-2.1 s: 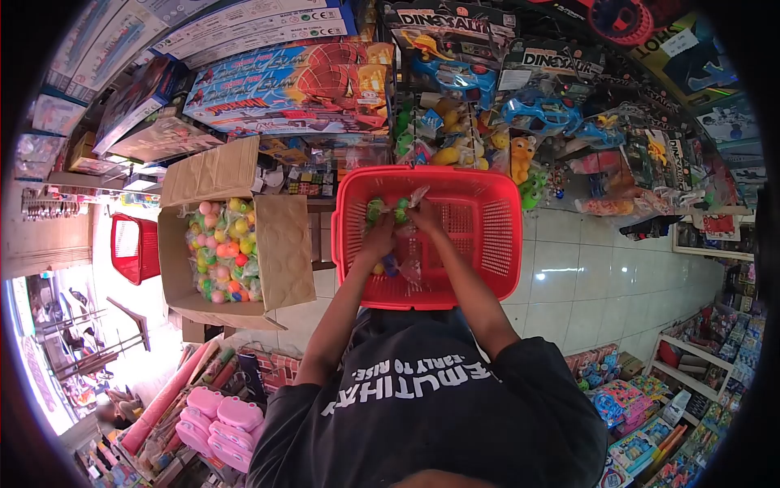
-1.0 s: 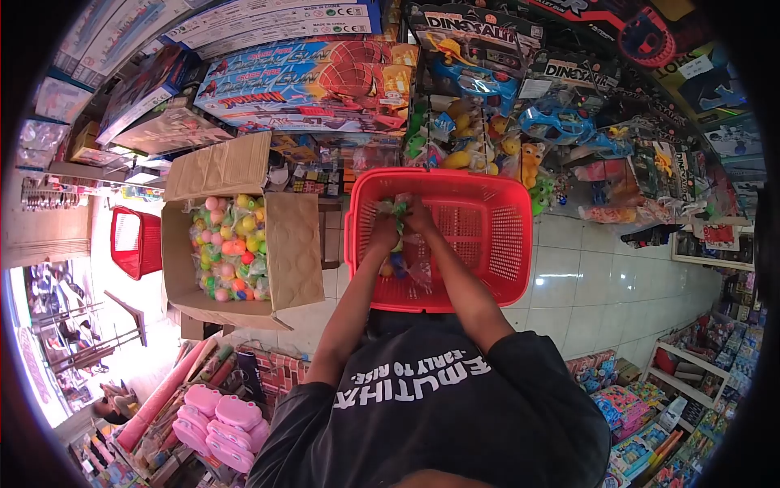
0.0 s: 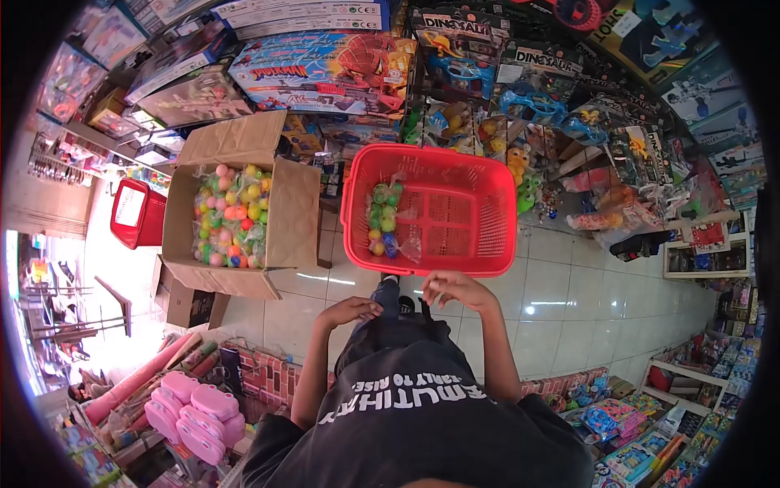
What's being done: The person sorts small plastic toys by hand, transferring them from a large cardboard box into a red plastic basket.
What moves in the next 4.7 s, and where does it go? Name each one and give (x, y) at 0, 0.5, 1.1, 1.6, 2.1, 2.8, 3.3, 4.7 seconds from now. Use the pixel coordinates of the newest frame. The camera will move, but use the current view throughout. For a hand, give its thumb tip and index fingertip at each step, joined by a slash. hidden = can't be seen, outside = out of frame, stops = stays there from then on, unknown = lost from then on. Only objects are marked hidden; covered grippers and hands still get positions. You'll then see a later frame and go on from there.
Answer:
bag of green balls: hidden hidden hidden hidden (224, 237) (224, 237) (188, 236) (191, 243)
bag of orange balls: (235, 213) (235, 213) (235, 213) (235, 213) (235, 213) (235, 213) hidden (227, 246)
left hand: (374, 308)/(382, 313) (343, 334)/(341, 333) (285, 341)/(287, 339) (207, 299)/(209, 292) (205, 246)/(205, 240) (209, 247)/(210, 236) (196, 241)/(192, 224) (187, 242)/(190, 235)
right hand: (433, 284)/(426, 290) (406, 326)/(408, 325) (326, 318)/(331, 318) (220, 278)/(222, 277) (246, 250)/(248, 230) (238, 231)/(241, 221) (190, 232)/(191, 222) (219, 257)/(224, 234)

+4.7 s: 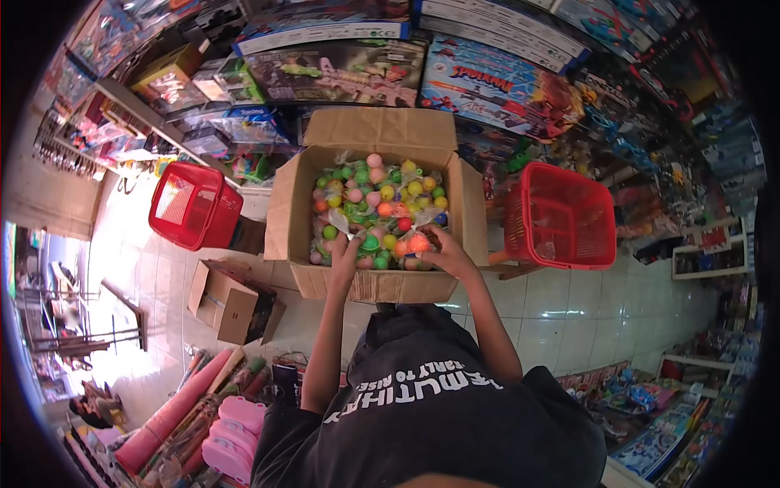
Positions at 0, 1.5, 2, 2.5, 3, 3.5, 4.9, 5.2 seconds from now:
bag of green balls: (363, 240) (551, 204) (552, 209) (555, 210) (550, 206) (535, 222) stops
bag of orange balls: (412, 245) (556, 234) (527, 247) (534, 246) stops
left hand: (360, 238)/(360, 230) (555, 206)/(551, 199) (554, 207)/(551, 200) (555, 211)/(551, 204) (560, 211)/(549, 205) (530, 230)/(527, 222) (560, 233)/(556, 228) (516, 280)/(514, 281)
right hand: (418, 257)/(417, 230) (562, 234)/(562, 227) (531, 249)/(527, 245) (547, 248)/(537, 238) (558, 222)/(554, 205) (536, 221)/(538, 218) (560, 237)/(556, 228) (576, 271)/(568, 272)

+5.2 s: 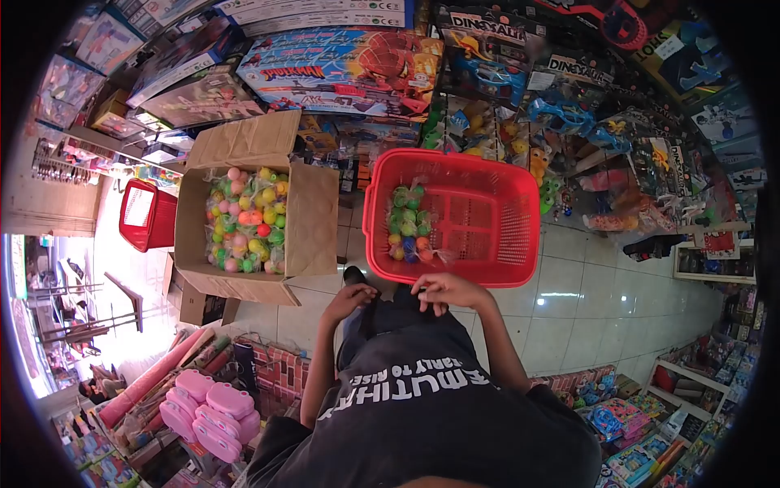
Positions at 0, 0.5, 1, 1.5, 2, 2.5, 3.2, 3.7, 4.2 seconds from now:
left hand: (369, 292)/(374, 292) (339, 312)/(339, 312) (281, 334)/(283, 333) (198, 296)/(199, 291) (200, 244)/(200, 238) (201, 243)/(202, 227) (191, 238)/(199, 235) (195, 237)/(203, 245) (187, 235)/(196, 239)
right hand: (424, 296)/(418, 295) (376, 299)/(380, 296) (320, 317)/(326, 311) (217, 272)/(216, 265) (244, 250)/(229, 242) (217, 237)/(217, 226) (216, 242)/(222, 234) (231, 270)/(239, 255) (227, 256)/(232, 239)

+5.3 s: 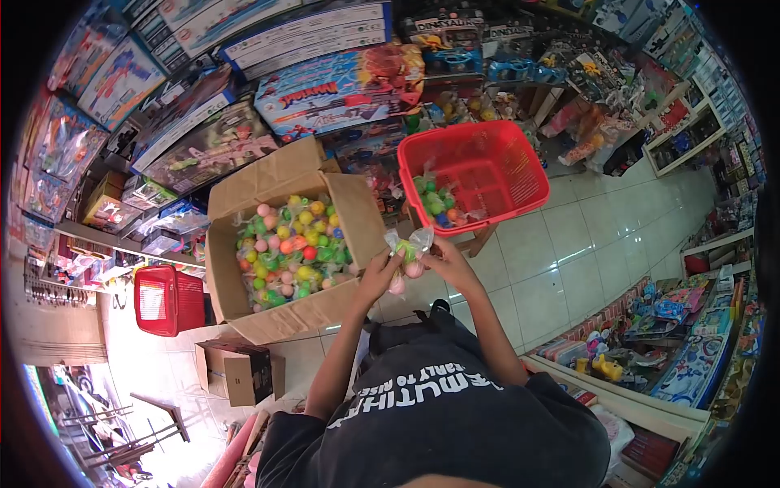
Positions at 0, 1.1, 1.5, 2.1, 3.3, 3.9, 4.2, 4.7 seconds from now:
bag of pink and yellow balls: (397, 274) (444, 172) (437, 156) (442, 160) (467, 180) (469, 212) (467, 216) (464, 218)
bag of green and pink balls: (412, 259) (468, 168) (443, 175) stops
left hand: (401, 253)/(404, 256) (430, 162)/(430, 165) (425, 149)/(426, 150) (432, 156)/(432, 157) (467, 166)/(464, 167) (463, 207)/(464, 205) (460, 212)/(465, 202) (456, 214)/(464, 206)
right hand: (419, 256)/(416, 243) (472, 169)/(470, 160) (443, 175)/(443, 166) (439, 181)/(436, 167) (467, 191)/(463, 178) (473, 220)/(465, 212) (473, 219)/(466, 215) (468, 224)/(470, 223)

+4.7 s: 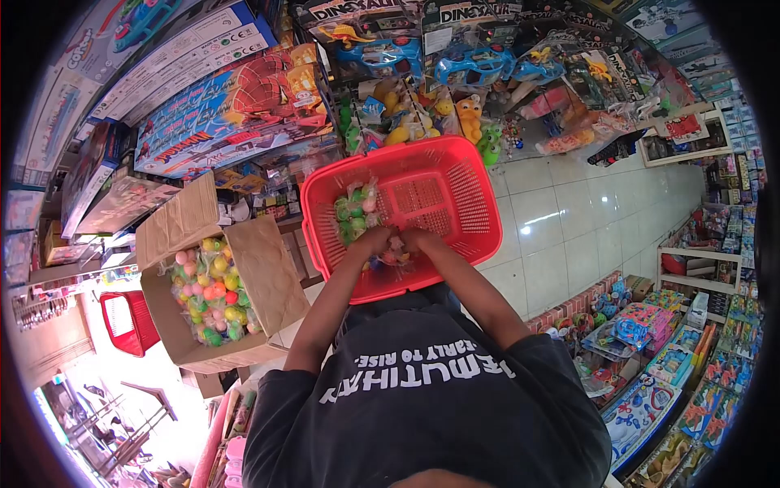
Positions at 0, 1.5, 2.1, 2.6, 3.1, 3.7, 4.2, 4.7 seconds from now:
bag of yellow balls: hidden hidden hidden hidden (205, 357) (227, 320) (205, 331) (204, 323)
left hand: (387, 245)/(398, 233) (394, 333)/(399, 334) (351, 357)/(351, 356) (298, 376)/(299, 371) (207, 383)/(206, 376) (224, 329)/(220, 317) (218, 336)/(212, 318) (210, 322)/(203, 311)
right hand: (402, 254)/(405, 249) (450, 308)/(443, 308) (412, 320)/(414, 318) (322, 356)/(328, 353) (214, 364)/(220, 361) (243, 323)/(238, 302) (208, 325)/(209, 316) (217, 301)/(208, 290)

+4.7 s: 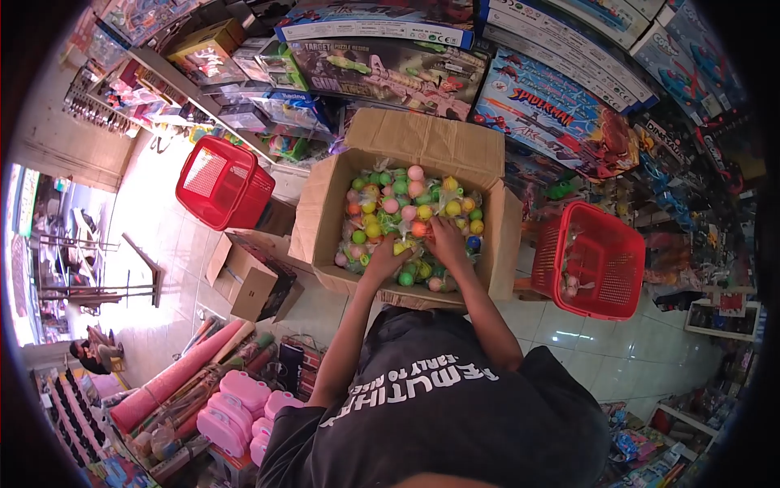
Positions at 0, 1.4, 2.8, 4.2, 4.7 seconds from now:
bag of yellow balls: (403, 248) (560, 338) (591, 252) (608, 252) (578, 243)
bag of orange balls: (423, 228) (561, 323) (562, 270) (595, 270) hidden
left hand: (413, 252)/(398, 236) (556, 346)/(560, 328) (590, 254)/(585, 249) (603, 257)/(603, 247) (570, 273)/(570, 265)
right hand: (428, 237)/(432, 222) (576, 328)/(581, 315) (570, 260)/(569, 253) (607, 258)/(608, 250) (575, 247)/(578, 244)

